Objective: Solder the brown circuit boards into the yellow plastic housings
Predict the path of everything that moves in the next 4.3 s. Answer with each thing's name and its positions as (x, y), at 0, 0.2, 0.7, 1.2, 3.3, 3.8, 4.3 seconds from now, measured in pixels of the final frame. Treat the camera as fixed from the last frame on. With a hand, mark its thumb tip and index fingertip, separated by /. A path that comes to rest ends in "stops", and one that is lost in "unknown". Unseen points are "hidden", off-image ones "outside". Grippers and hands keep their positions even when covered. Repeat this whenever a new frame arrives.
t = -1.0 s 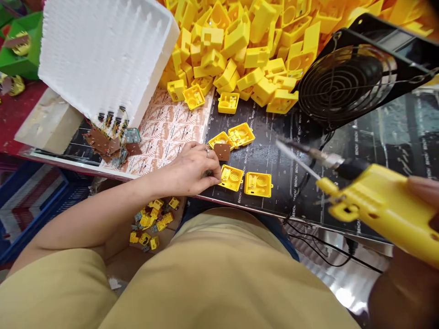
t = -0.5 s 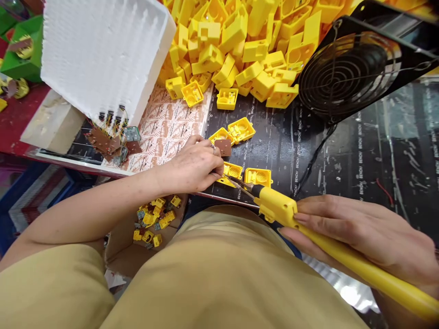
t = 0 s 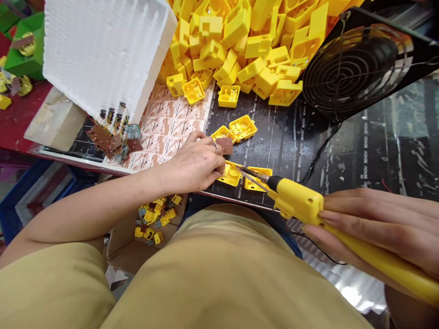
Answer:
yellow soldering gun: (319, 219) (325, 219) (306, 216) (315, 216) (340, 191) (336, 195) (330, 200)
right hand: (302, 222)/(318, 225) (310, 220)/(322, 217) (303, 221)/(303, 220) (308, 222)/(313, 222) (326, 198)/(335, 169) (325, 207)/(336, 172) (313, 206)/(330, 179)

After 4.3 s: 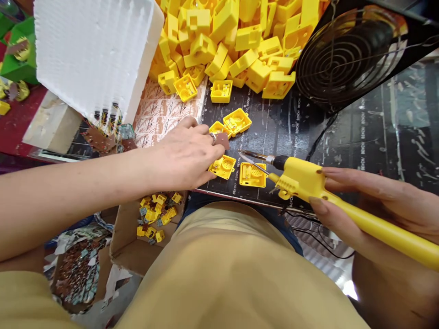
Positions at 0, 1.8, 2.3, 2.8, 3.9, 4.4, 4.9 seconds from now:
yellow soldering gun: (322, 194) (305, 203) (274, 207) hidden hidden (288, 168) hidden
small circuit board with green back: (126, 133) (126, 133) (126, 133) (126, 133) (126, 133) (126, 134) (166, 156)
left hand: (209, 171)/(208, 165) (212, 158)/(212, 162) (212, 157)/(212, 161) (212, 158)/(212, 162) (215, 160)/(217, 163) (137, 137)/(130, 125) (158, 107)/(169, 129)
right hand: (306, 201)/(322, 172) (289, 208)/(306, 180) (262, 207)/(268, 209) unknown

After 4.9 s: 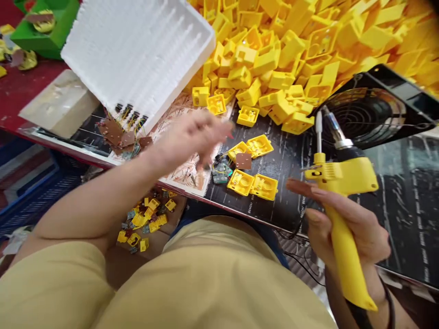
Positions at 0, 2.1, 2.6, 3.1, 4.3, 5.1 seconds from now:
yellow soldering gun: hidden hidden hidden (357, 250) (362, 246) (384, 236)
left hand: (242, 125)/(222, 141) (242, 183)/(242, 187) (253, 174)/(249, 178) (253, 183)/(247, 186) stops

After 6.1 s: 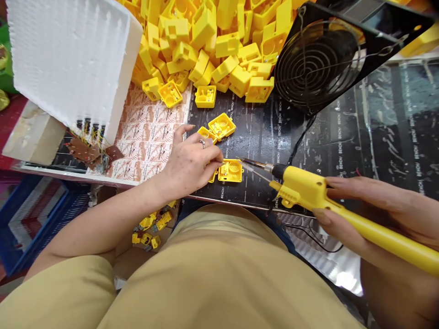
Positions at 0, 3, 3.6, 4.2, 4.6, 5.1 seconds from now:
yellow soldering gun: (325, 201) (289, 136) (275, 147) (268, 157) (265, 161) (236, 163)
yellow plastic housing: hidden (196, 173) (187, 179) (187, 179) (186, 176) (184, 170)
yellow plastic housing: hidden (198, 150) (215, 153) (214, 154) (216, 164) (215, 173)
yellow plastic housing: hidden (218, 141) (218, 141) (242, 167) (243, 175) (228, 180)
left hand: (218, 158)/(216, 163) (186, 170)/(193, 162) (222, 160)/(226, 140) (204, 161)/(223, 140) (203, 184)/(201, 148) (177, 177)/(195, 168)
right hand: (318, 207)/(329, 174) (257, 153)/(250, 147) (239, 180)/(249, 154) (240, 187)/(244, 164) (238, 185)/(247, 165) (222, 182)/(213, 167)

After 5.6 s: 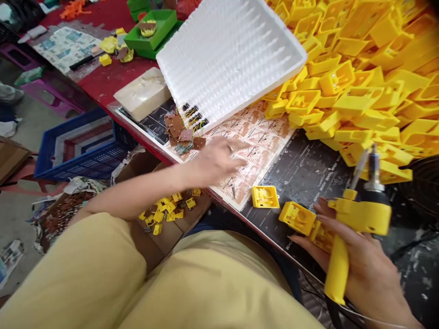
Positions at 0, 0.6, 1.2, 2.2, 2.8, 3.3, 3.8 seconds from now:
yellow soldering gun: (351, 228) (299, 188) (364, 221) hidden (354, 282) (396, 300) (353, 276)
yellow plastic housing: (265, 196) (265, 196) (265, 196) (273, 202) stops
yellow plastic housing: (297, 218) (284, 208) (307, 219) (303, 216) stops
yellow plastic housing: (324, 236) (329, 235) (333, 234) (336, 239) stops
left hand: (238, 171)/(243, 165) (247, 147)/(248, 148) (259, 180)/(254, 172) (263, 190)/(259, 193) stops
right hand: (296, 226)/(318, 205) (262, 209)/(273, 185) (302, 219)/(322, 205) unknown

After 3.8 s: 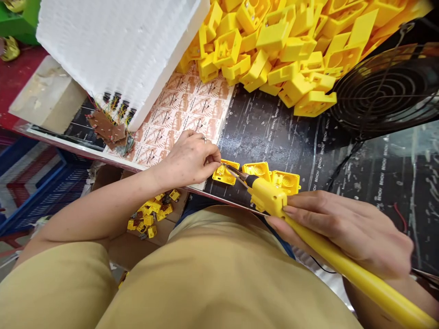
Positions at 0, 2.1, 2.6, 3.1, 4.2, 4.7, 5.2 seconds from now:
yellow soldering gun: (288, 216) hidden hidden (290, 158) (387, 237) (330, 223) (354, 223)
left hand: (216, 162)/(215, 165) (212, 171)/(211, 174) (212, 172)/(213, 175) (128, 115)/(125, 115) (235, 166)/(231, 171) (238, 160)/(233, 165) (236, 160)/(233, 164)

